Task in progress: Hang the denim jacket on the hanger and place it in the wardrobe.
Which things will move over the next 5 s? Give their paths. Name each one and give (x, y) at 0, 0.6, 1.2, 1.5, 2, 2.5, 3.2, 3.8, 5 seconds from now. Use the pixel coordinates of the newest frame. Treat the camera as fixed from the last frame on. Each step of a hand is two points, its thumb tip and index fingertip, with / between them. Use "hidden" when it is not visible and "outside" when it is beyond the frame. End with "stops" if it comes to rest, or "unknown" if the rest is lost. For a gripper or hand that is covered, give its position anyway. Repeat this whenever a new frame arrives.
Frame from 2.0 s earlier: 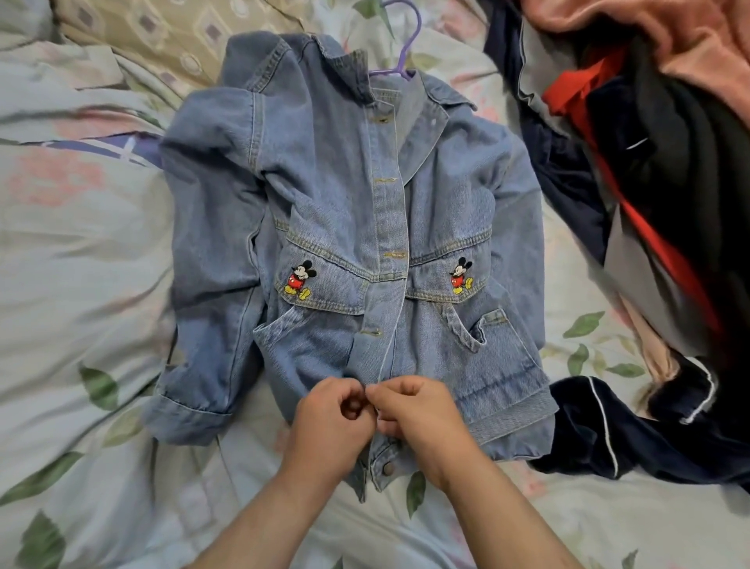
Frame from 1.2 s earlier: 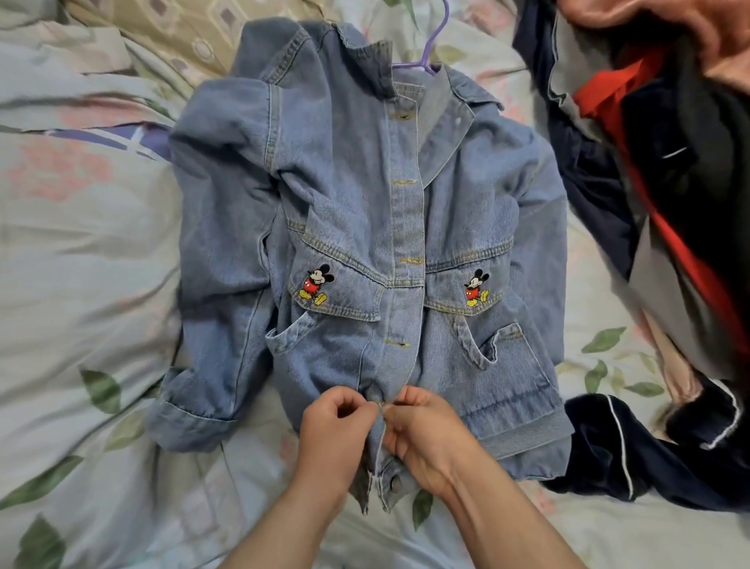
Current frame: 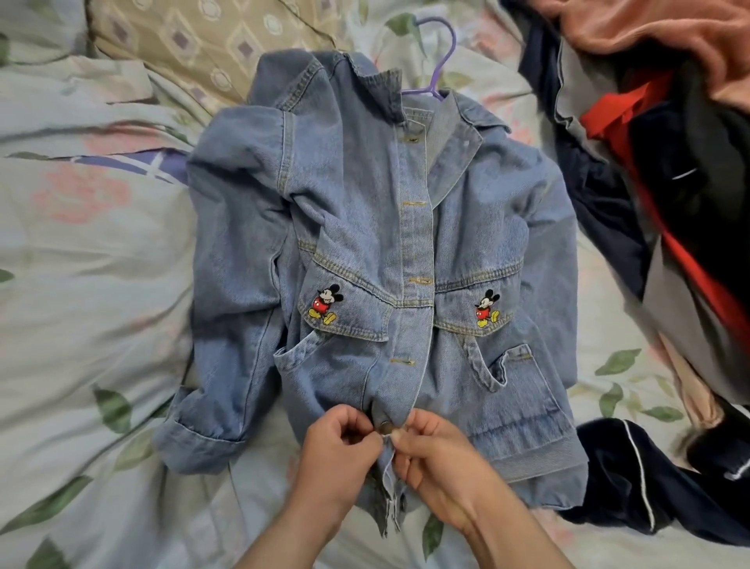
left hand: (385, 442)/(374, 437) (382, 424)/(378, 433) (384, 420)/(368, 439) (429, 364)/(397, 363) (355, 364)/(355, 369) (359, 347)/(368, 354) (377, 353)/(401, 351) (398, 361)/(396, 368) (385, 363)/(390, 357)
right hand: (383, 447)/(377, 426) (392, 435)/(392, 436) (406, 413)/(400, 414) (435, 359)/(410, 342) (407, 374)/(399, 359) (393, 342)/(389, 342) (397, 354)/(399, 346) (397, 346)/(404, 357) (399, 353)/(413, 348)

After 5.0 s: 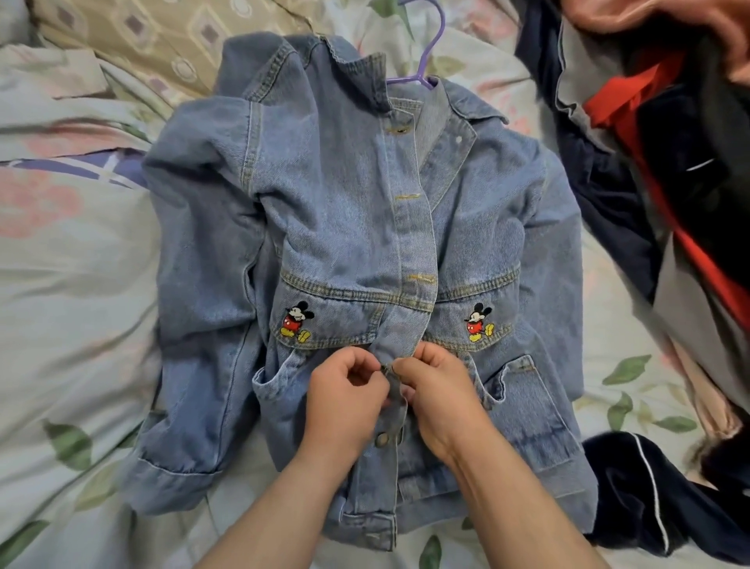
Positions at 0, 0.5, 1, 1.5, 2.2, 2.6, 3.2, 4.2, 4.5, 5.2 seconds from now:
left hand: (374, 379)/(379, 374) (380, 376)/(385, 373) (368, 359)/(375, 366) (379, 373)/(381, 365) (383, 339)/(365, 361) (405, 297)/(379, 279) (353, 257)/(357, 268) (373, 279)/(383, 274) (376, 287)/(381, 286) (384, 288)/(386, 290)
right hand: (390, 368)/(404, 364) (393, 371)/(404, 363) (382, 354)/(406, 358) (389, 374)/(385, 352) (427, 339)/(401, 324) (439, 308)/(425, 288) (368, 275)/(364, 270) (383, 281)/(381, 275) (382, 281)/(379, 278) (389, 275)/(395, 284)

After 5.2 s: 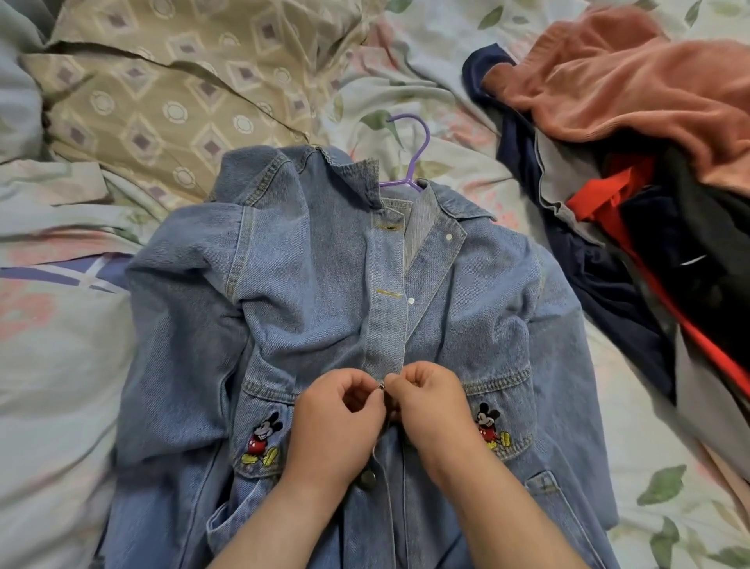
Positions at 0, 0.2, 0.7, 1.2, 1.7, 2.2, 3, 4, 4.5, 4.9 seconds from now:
blue denim jacket: (370, 392) (370, 392) (369, 391) (370, 391) (369, 391) (371, 379) (367, 365) (366, 364) (370, 366) (372, 367)
left hand: (379, 393)/(381, 396) (375, 392)/(377, 395) (356, 395)/(362, 380) (362, 399)/(358, 381) (365, 404)/(364, 387) (382, 384)/(364, 380) (384, 300)/(371, 295) (383, 304)/(384, 302) (407, 303)/(412, 307) (383, 284)/(381, 298)
right hand: (384, 377)/(391, 390) (382, 391)/(389, 387) (374, 402)/(373, 388) (363, 386)/(373, 387) (370, 378)/(384, 397) (411, 294)/(430, 304) (389, 294)/(381, 289) (383, 296)/(393, 302) (396, 298)/(388, 290) (397, 296)/(398, 288)

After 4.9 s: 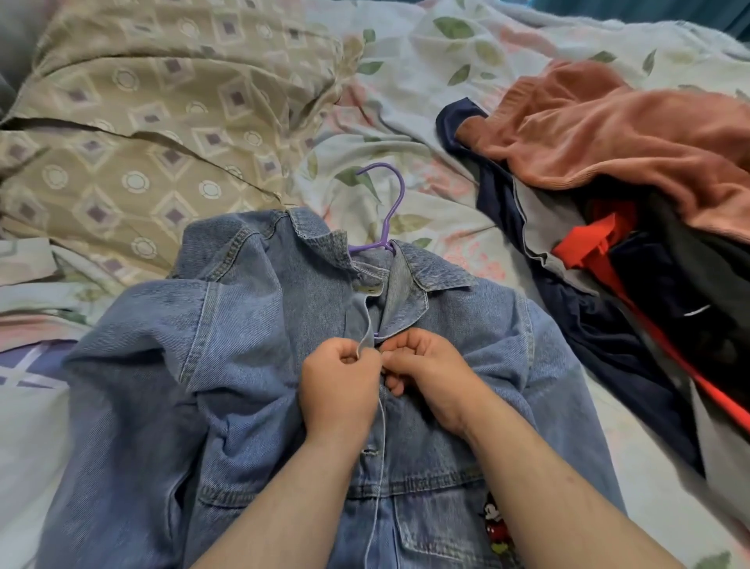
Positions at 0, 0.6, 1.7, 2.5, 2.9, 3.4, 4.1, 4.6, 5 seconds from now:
blue denim jacket: (355, 452) (354, 454) (356, 451) (359, 414) (360, 397) (363, 402) (358, 401) (356, 400) (362, 404)
left hand: (364, 351)/(362, 368) (373, 366)/(368, 368) (349, 363)/(356, 365) (367, 280)/(378, 264) (367, 284)/(373, 274) (363, 268)/(377, 261) (363, 293)/(367, 273) (346, 286)/(327, 283) (332, 289)/(334, 298)
right hand: (381, 363)/(381, 354) (373, 353)/(377, 356) (372, 359)/(379, 373) (384, 296)/(380, 289) (384, 300)/(384, 285) (385, 297)/(378, 285) (391, 296)/(391, 277) (400, 282)/(392, 268) (391, 298)/(378, 292)

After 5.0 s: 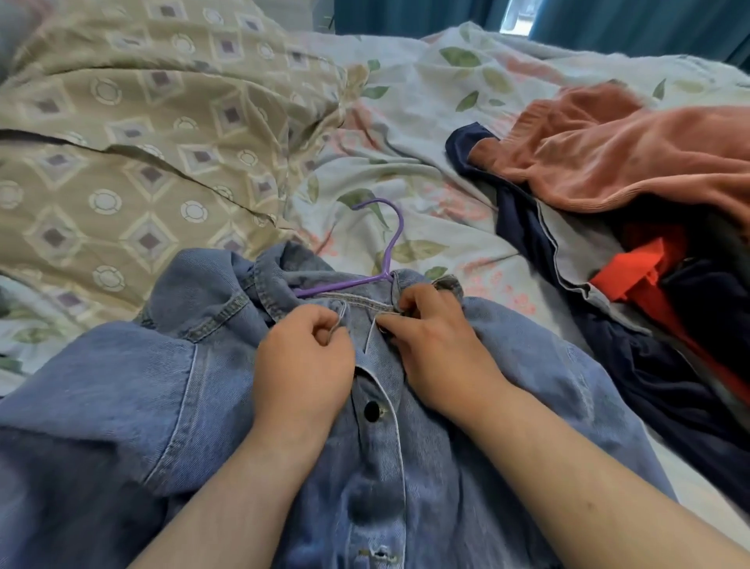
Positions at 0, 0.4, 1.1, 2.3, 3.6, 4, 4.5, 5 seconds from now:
blue denim jacket: (369, 475) (361, 463) (355, 406) (348, 399) (362, 403) (363, 400) (360, 406) (373, 410)
left hand: (333, 327)/(335, 339) (370, 315)/(370, 322) (378, 331)/(383, 318) (378, 340)/(381, 338) (396, 359)/(391, 332) (394, 358)/(384, 323) (380, 352)/(385, 330) (377, 332)/(375, 324)
right hand: (403, 337)/(388, 329) (393, 335)/(396, 326) (369, 342)/(370, 334) (351, 379)/(366, 337) (386, 335)/(379, 346) (382, 339)/(375, 321) (382, 340)/(381, 328) (408, 326)/(394, 317)

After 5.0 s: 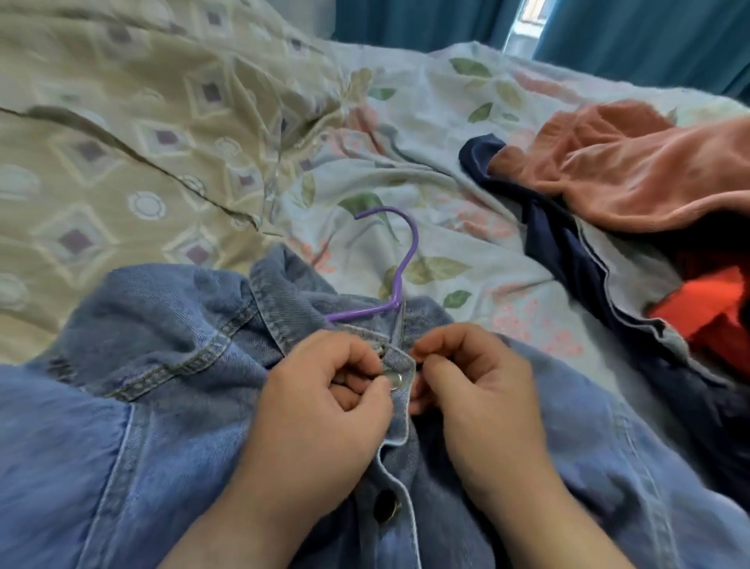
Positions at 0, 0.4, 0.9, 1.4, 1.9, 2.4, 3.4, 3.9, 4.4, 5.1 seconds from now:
blue denim jacket: (381, 493) (350, 502) hidden hidden hidden hidden hidden hidden hidden hidden
purple hanger: (396, 303) (395, 302) (524, 161) hidden hidden hidden hidden hidden hidden hidden
left hand: (387, 376)/(387, 367) (262, 276)/(226, 280) (252, 217)/(246, 134) unknown
right hand: (426, 368)/(412, 358) (435, 326)/(450, 340) (626, 254)/(647, 247) unknown

